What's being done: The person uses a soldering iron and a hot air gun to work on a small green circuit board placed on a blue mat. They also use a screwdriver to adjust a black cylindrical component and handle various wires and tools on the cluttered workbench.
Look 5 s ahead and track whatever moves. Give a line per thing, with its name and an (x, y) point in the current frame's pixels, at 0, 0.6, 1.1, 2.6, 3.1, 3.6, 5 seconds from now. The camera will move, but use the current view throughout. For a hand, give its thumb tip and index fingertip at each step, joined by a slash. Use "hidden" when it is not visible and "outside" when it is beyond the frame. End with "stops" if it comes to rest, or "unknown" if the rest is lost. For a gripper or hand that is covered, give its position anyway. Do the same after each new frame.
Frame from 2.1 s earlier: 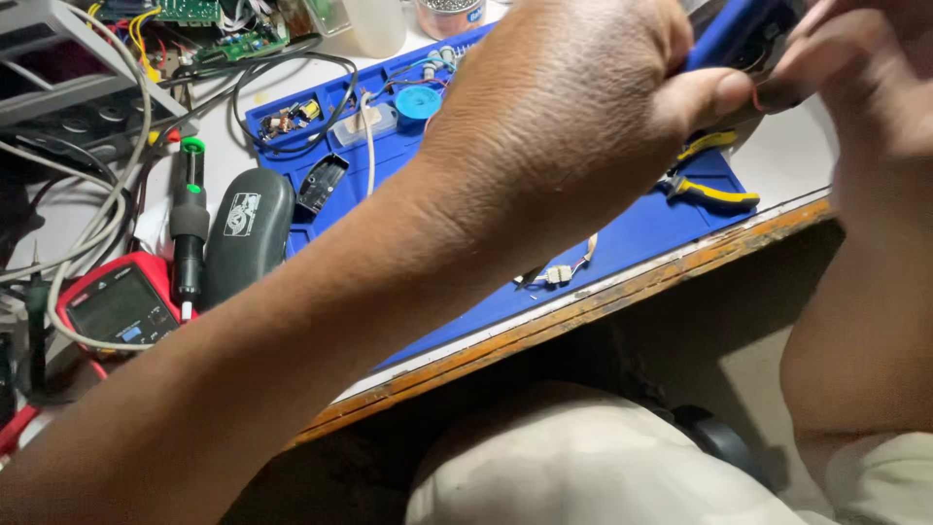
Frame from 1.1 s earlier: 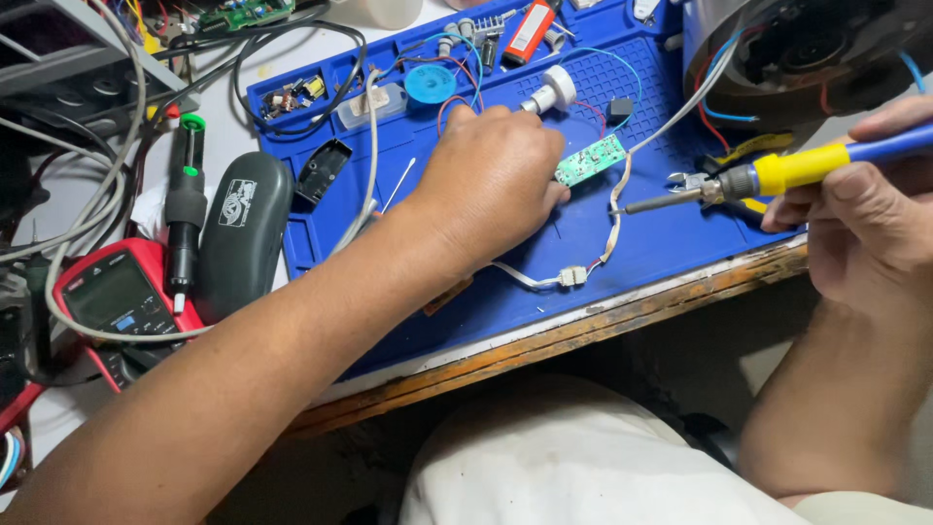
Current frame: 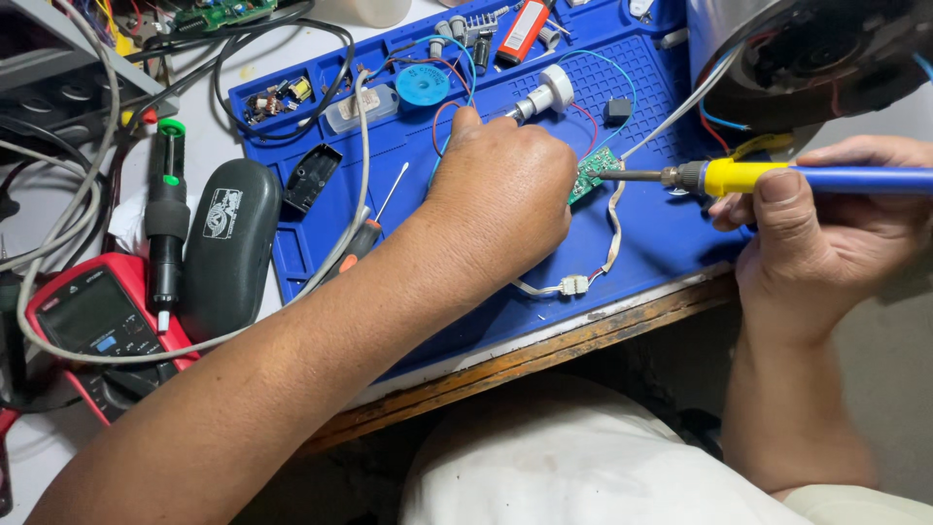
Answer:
blue and yellow soldering iron: (758, 178) (758, 184) (754, 184) hidden hidden (738, 160) (706, 339)
black desoldering pump barrel with white nozzle: (165, 248) (165, 248) (165, 248) (165, 248) (167, 238) (167, 252) (701, 416)
black and green desoldering pump plunger: (171, 156) (171, 156) (171, 156) (171, 156) (175, 144) (183, 119) (818, 402)
left hand: (546, 199)/(544, 205) (543, 199)/(547, 208) (546, 202)/(549, 205) (489, 403)/(454, 403) (148, 213)/(122, 265) (185, 279)/(138, 226) (814, 420)/(765, 425)

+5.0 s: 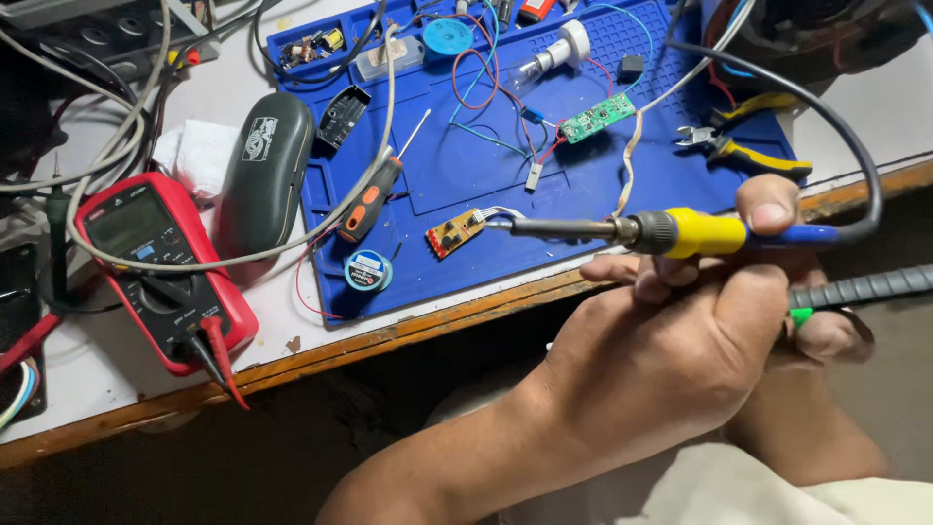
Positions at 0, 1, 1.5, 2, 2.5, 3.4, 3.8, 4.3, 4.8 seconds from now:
blue and yellow soldering iron: (707, 233) (826, 105) (776, 127) (769, 125) (768, 119) stops
small green circuit board: (598, 118) (598, 118) (604, 129) (607, 126) (608, 120) (634, 90) stops
black desoldering pump barrel with white nozzle: (700, 318) hidden hidden hidden hidden (549, 150) (559, 143) (605, 93) (605, 81)
black and green desoldering pump plunger: (809, 314) (598, 76) (604, 92) (602, 90) (603, 89) (496, 15) (517, 28) (510, 55) (509, 47)
left hand: (799, 285)/(757, 304) (576, 144)/(564, 117) (601, 162)/(571, 117) (604, 161)/(569, 115) (605, 159)/(571, 111) (562, 51)/(565, 45) (581, 89)/(582, 42) (616, 79)/(618, 29) (615, 66)/(611, 19)
right hand: (801, 311)/(758, 220) (894, 110)/(875, 98) (816, 129)/(833, 121) (805, 121)/(819, 118) (804, 118)/(813, 113) (798, 113)/(813, 108) stops

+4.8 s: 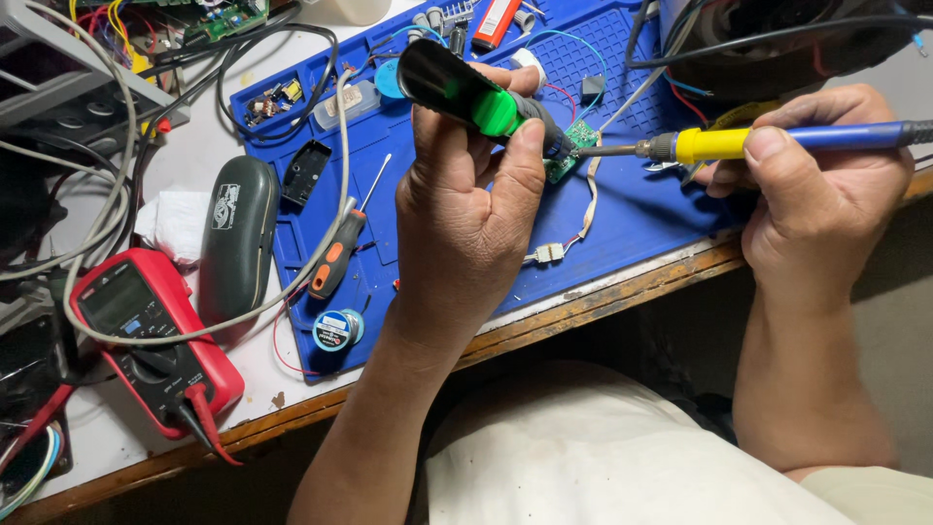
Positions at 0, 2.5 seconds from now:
blue and yellow soldering iron: (729, 144) (768, 81)
black desoldering pump barrel with white nozzle: (545, 131) (464, 396)
black and green desoldering pump plunger: (458, 90) (421, 259)
left hand: (531, 139)/(518, 95) (431, 295)/(477, 238)
right hand: (757, 140)/(780, 130) (730, 128)/(749, 130)

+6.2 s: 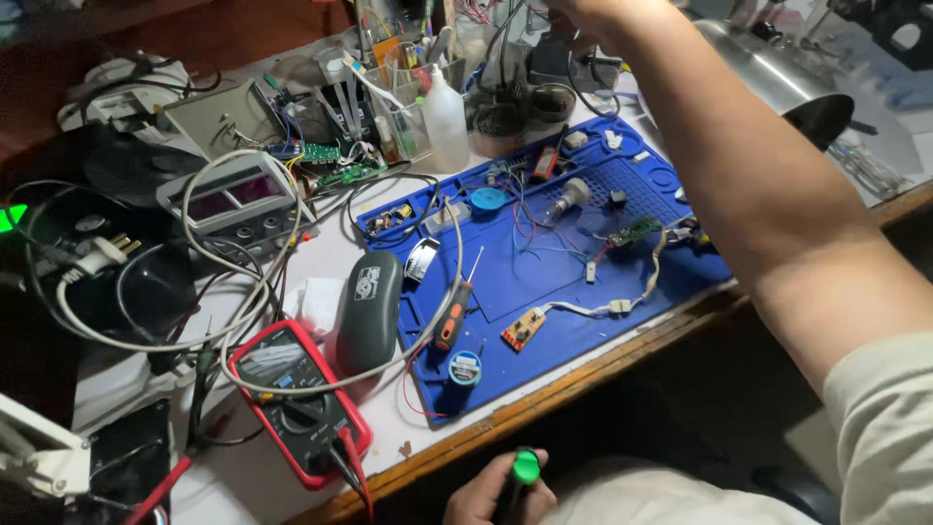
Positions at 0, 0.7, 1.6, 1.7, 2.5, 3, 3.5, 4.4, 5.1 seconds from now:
black desoldering pump barrel with white nozzle: hidden (652, 512) outside outside (537, 510) outside outside outside outside
black and green desoldering pump plunger: (518, 484) (558, 450) outside outside (703, 516) (659, 483) outside outside outside
left hand: (540, 502)/(548, 467) (623, 486)/(608, 458) outside outside (533, 517)/(516, 523) outside outside outside outside
right hand: outside/(536, 13) outside outside/(719, 522) outside outside (664, 516)/(661, 499) outside outside outside

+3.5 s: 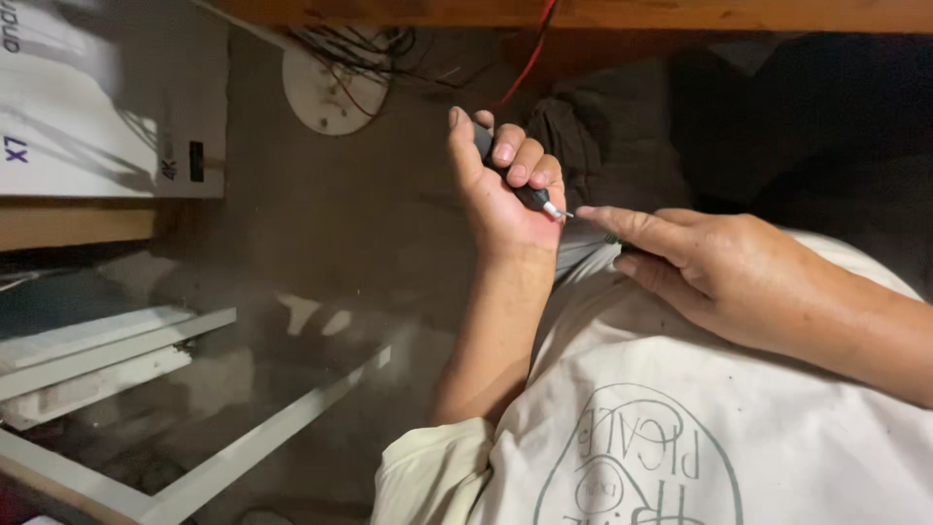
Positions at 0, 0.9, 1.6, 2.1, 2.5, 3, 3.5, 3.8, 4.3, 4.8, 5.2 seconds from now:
black desoldering pump barrel with white nozzle: (510, 169) (512, 177) (695, 103) (740, 59) (762, 65) (766, 103) (475, 157) (470, 174) (463, 197) (479, 203) (493, 210)
black and green desoldering pump plunger: (807, 249) (626, 253) (769, 260) (802, 256) (809, 255) (793, 250) (789, 227) (770, 225) (755, 241) (766, 242) (771, 234)
left hand: (457, 120)/(484, 129) (455, 130)/(482, 141) (711, 38)/(747, 122) outside outside/(779, 8) (756, 24)/(796, 74) (499, 168)/(495, 185) (397, 279)/(367, 266) (487, 222)/(450, 217) (455, 242)/(465, 235) (463, 267)/(474, 269)
right hand: (631, 278)/(584, 217) (637, 288)/(589, 230) (765, 293)/(734, 251) (796, 288)/(757, 247) (800, 289)/(761, 245) (780, 286)/(761, 266) (784, 261)/(768, 233) (768, 259)/(745, 225) (752, 274)/(735, 241) (756, 274)/(734, 240) (757, 270)/(749, 241)

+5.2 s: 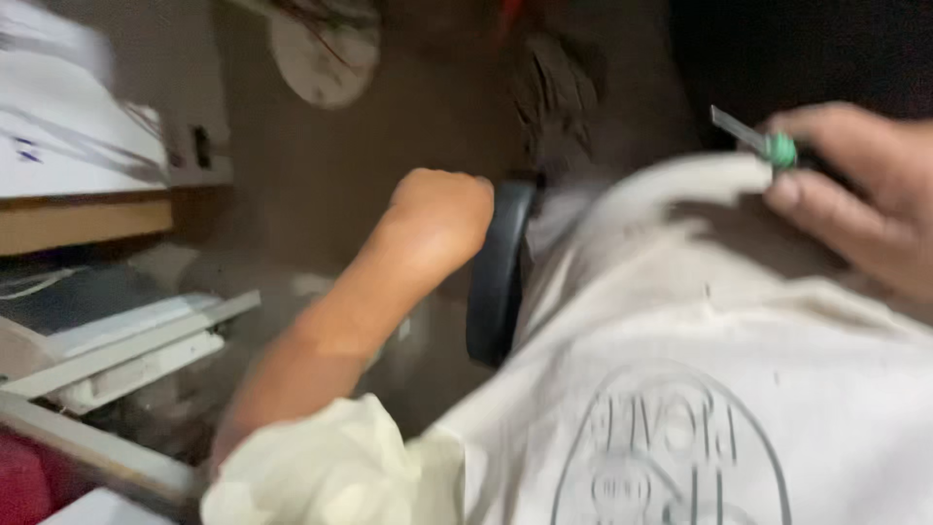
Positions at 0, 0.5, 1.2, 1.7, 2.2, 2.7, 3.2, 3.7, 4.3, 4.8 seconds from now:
black desoldering pump barrel with white nozzle: (477, 157) (497, 163) outside outside (693, 114) (699, 131) (698, 157) outside outside (922, 8)
black and green desoldering pump plunger: (787, 152) (785, 147) (789, 135) (797, 132) (874, 160) (859, 181) (860, 205) (920, 173) (932, 158) outside
left hand: (457, 226)/(469, 228) (516, 133)/(536, 126) outside outside (659, 159)/(714, 101) (704, 152)/(662, 126) (697, 212)/(670, 168) outside outside outside
right hand: (772, 195)/(762, 164) (773, 194)/(757, 163) (784, 178)/(765, 147) (788, 186)/(770, 143) (846, 221)/(834, 118) (845, 233)/(829, 149) (847, 252)/(834, 186) (882, 232)/(878, 140) (874, 203)/(913, 185) (856, 188)/(922, 211)

